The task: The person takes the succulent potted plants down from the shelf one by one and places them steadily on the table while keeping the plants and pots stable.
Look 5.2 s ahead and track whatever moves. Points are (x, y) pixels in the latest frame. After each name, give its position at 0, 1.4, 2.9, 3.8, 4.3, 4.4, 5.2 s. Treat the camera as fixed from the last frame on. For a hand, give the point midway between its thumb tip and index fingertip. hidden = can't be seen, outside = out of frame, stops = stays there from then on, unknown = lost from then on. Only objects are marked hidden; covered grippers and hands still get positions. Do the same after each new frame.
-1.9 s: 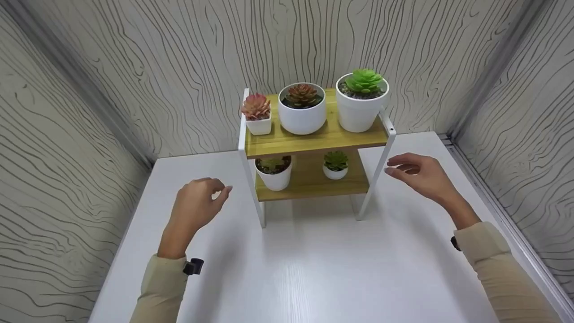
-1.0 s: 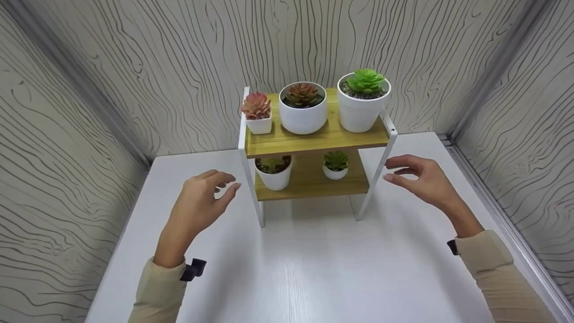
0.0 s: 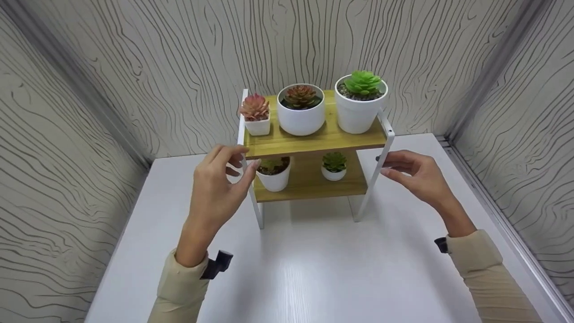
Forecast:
pink succulent in small square white pot: (257, 117) (257, 117) (256, 116) (258, 115) (256, 107) (255, 106) (240, 108)
left hand: (262, 166) (264, 123) (266, 128) (266, 125) (262, 118) (262, 116) (248, 117)

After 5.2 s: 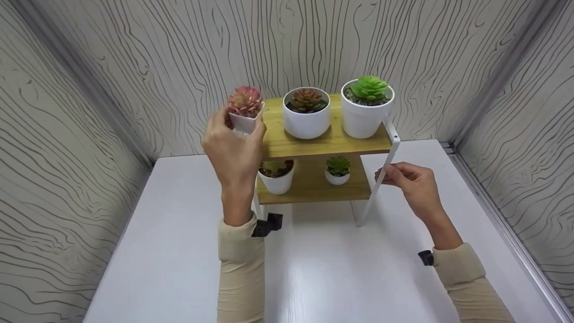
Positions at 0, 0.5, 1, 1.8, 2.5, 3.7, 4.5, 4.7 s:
pink succulent in small square white pot: (246, 110) (262, 120) (269, 137) (277, 166) (279, 183) (268, 198) (257, 199) (254, 200)
left hand: (254, 120) (266, 134) (273, 151) (279, 177) (281, 195) (271, 209) (260, 211) (256, 213)

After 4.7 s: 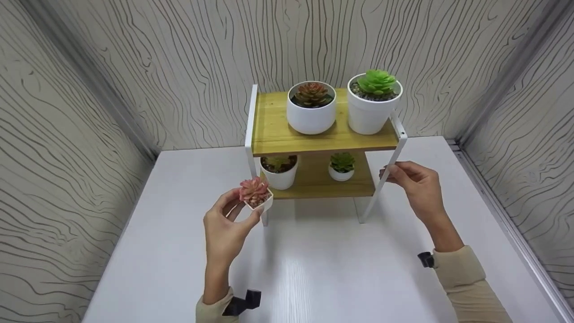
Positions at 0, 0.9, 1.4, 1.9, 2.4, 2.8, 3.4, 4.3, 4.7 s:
pink succulent in small square white pot: (257, 196) (243, 202) (235, 202) (231, 199) (225, 197) (225, 193) (233, 196) (227, 190) (225, 193)
left hand: (259, 208) (246, 215) (240, 215) (236, 211) (231, 208) (231, 204) (238, 206) (234, 201) (233, 204)

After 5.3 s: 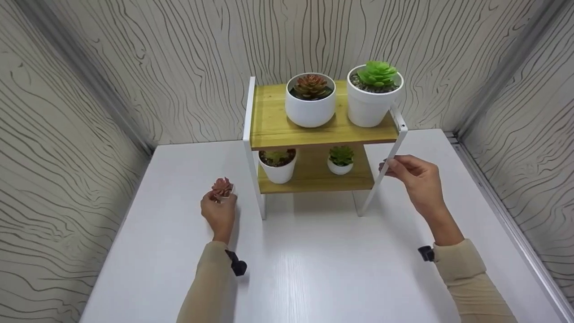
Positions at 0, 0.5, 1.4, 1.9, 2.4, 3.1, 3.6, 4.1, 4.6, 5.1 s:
left hand: (231, 201) (233, 203) (232, 208) (233, 207) (228, 203) (214, 192) (200, 173) (215, 157) (239, 134) (278, 119)

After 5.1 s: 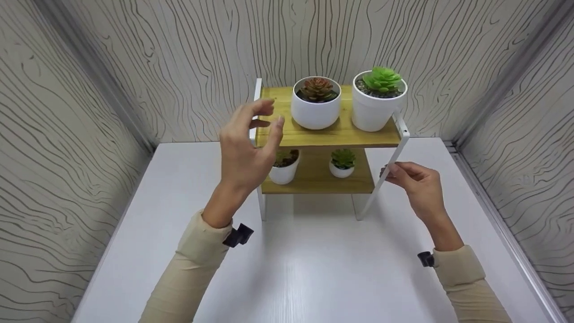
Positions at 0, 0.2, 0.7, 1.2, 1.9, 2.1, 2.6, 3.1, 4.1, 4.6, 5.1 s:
left hand: (285, 119) (295, 118) (313, 109) (322, 112) (323, 110) (324, 109) (325, 112) (324, 111) (327, 105) (324, 110) (329, 118)

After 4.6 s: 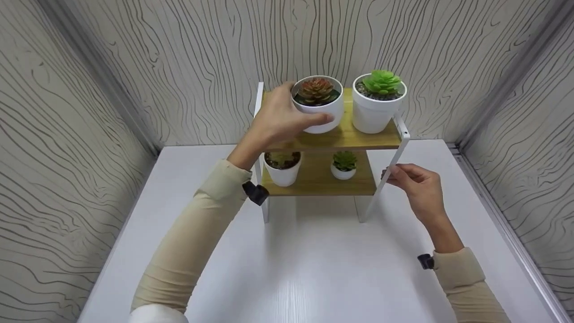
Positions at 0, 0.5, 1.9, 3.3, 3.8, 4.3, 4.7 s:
reddish-brown succulent in round white bowl pot: (317, 103) (323, 113) (332, 161) (296, 202) (287, 200) (279, 203) (268, 207)
left hand: (325, 113) (329, 120) (339, 168) (304, 210) (296, 207) (288, 211) (277, 214)

